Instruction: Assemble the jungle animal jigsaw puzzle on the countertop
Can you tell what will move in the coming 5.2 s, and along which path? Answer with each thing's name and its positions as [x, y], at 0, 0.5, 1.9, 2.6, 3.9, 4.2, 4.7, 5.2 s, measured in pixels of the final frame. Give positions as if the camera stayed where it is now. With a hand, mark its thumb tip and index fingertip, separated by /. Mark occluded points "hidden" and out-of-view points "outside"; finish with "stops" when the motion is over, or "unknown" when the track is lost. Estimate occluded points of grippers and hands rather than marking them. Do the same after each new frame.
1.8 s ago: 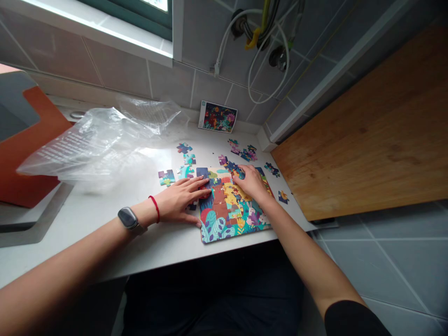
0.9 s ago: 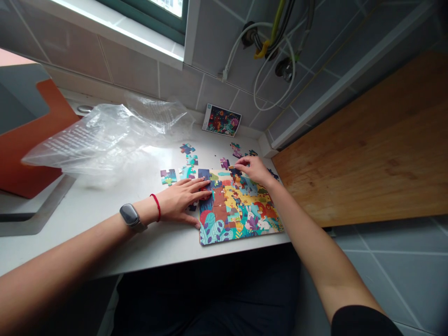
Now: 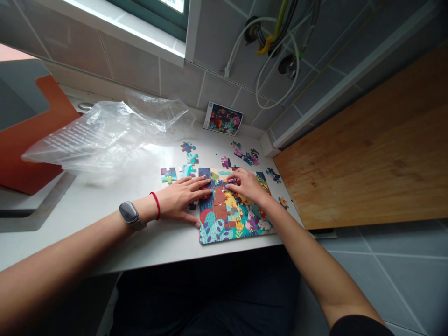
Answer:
dark blue and purple puzzle piece: [235, 168] [237, 170] [237, 177] [238, 176] [232, 197] [234, 198] stops
right hand: [226, 184]/[226, 180] [235, 180]/[235, 161] [230, 194]/[229, 192] [237, 179]/[234, 174] [230, 220]/[225, 209] [234, 218]/[226, 209] [240, 223]/[233, 215] [232, 229]/[227, 215]

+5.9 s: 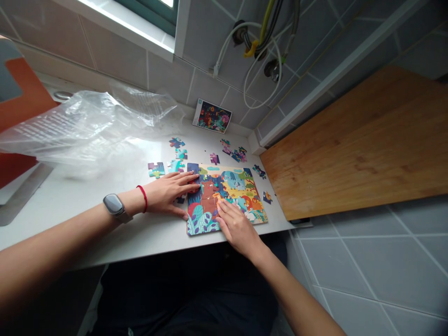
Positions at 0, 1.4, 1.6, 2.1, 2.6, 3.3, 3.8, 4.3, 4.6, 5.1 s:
left hand: [189, 218]/[200, 187] [227, 234]/[229, 204] [226, 234]/[229, 206] [223, 226]/[228, 206] [224, 225]/[230, 212] [251, 232]/[256, 210] [255, 241]/[263, 216] [253, 239]/[262, 215] [254, 241]/[263, 216] [257, 239]/[261, 216]
right hand: [218, 220]/[211, 208] [244, 233]/[247, 216] [241, 231]/[242, 214] [265, 220]/[262, 213] [269, 223]/[263, 221] [268, 225]/[261, 218] [268, 225]/[262, 218] [269, 225]/[263, 218] [269, 226]/[266, 216] [268, 225]/[263, 220]

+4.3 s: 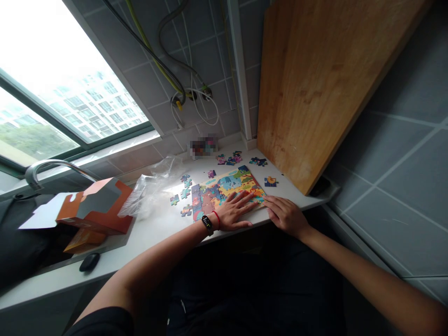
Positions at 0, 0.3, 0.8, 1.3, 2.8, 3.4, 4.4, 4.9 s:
navy puzzle piece with yellow and green markings: hidden hidden hidden hidden [236, 160] [236, 160] [238, 159] [237, 170]
left hand: [252, 227]/[258, 201] [252, 227]/[259, 202] [251, 224]/[256, 202] [223, 194]/[227, 192] [182, 186]/[185, 185] stops
right hand: [269, 208]/[261, 204] [269, 208]/[261, 200] [268, 208]/[264, 206] [268, 208]/[264, 205] [244, 167]/[246, 170] [235, 156]/[238, 152] [234, 156]/[235, 156] [231, 168]/[233, 169]

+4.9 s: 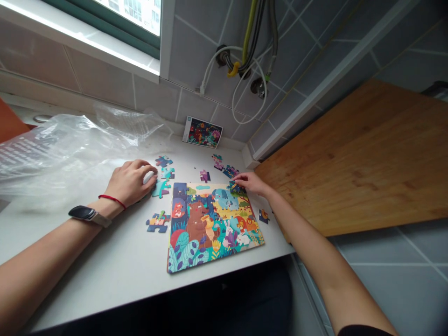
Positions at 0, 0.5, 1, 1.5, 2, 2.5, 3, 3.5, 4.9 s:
navy puzzle piece with orange markings: [230, 172] [230, 172] [229, 171] [232, 172] [233, 186] [233, 185] [235, 191] stops
left hand: [156, 175]/[155, 173] [157, 175]/[156, 172] [156, 175]/[156, 172] [157, 176]/[156, 173] [219, 192]/[223, 181] [233, 190]/[239, 177] [236, 198]/[239, 187] [234, 193]/[233, 190] [235, 193]/[239, 186]
right hand: [233, 182]/[231, 182] [244, 184]/[240, 181] [231, 174]/[230, 165] [232, 169]/[233, 168] [242, 178]/[239, 178] [244, 178]/[244, 179] [247, 181]/[243, 176] [242, 189]/[239, 183] [242, 189]/[239, 183]

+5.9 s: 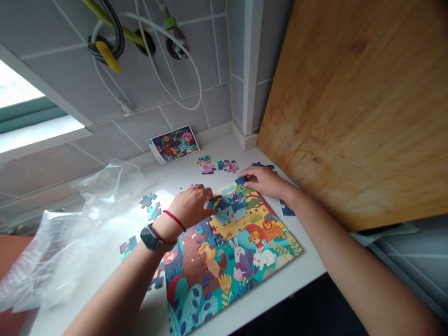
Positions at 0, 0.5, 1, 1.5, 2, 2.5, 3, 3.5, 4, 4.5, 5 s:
navy puzzle piece with yellow and green markings: [242, 181] [242, 197] [237, 198] [239, 198] [238, 198] [230, 195] [230, 197] [233, 197] [238, 198] [237, 198] [235, 206]
left hand: [213, 211]/[210, 200] [213, 212]/[210, 200] [216, 217]/[213, 203] [218, 219]/[212, 203] [219, 220]/[213, 203] [220, 220]/[213, 202] [221, 220]/[214, 203] [216, 218]/[212, 201] [218, 217]/[212, 201] [221, 220]/[215, 202] [221, 220]/[214, 202]
right hand: [244, 184]/[236, 178] [240, 208]/[232, 195] [238, 208]/[230, 194] [239, 209]/[232, 195] [238, 208]/[228, 194] [232, 209]/[227, 207] [231, 210]/[226, 209] [230, 201]/[224, 197] [238, 210]/[229, 194] [237, 207]/[233, 198] [235, 197]/[236, 200]

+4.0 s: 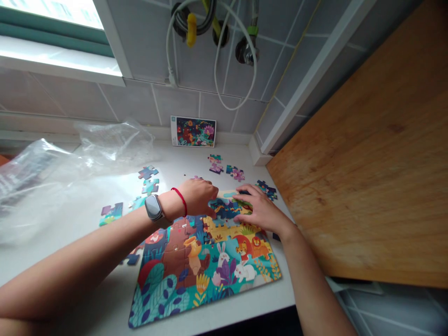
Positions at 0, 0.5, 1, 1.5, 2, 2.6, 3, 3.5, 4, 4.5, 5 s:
navy puzzle piece with yellow and green markings: [239, 206] [239, 206] [235, 213] [235, 206] [242, 187] [237, 194] [235, 203] [233, 206] stops
right hand: [234, 218]/[230, 199] [234, 215]/[234, 204] [238, 204]/[237, 207] [239, 201]/[233, 185] [246, 191]/[253, 191] [241, 194]/[248, 191] [231, 211]/[226, 197] [229, 211]/[225, 202] [230, 209]/[226, 200] [231, 209]/[226, 200] [233, 206]/[228, 198]

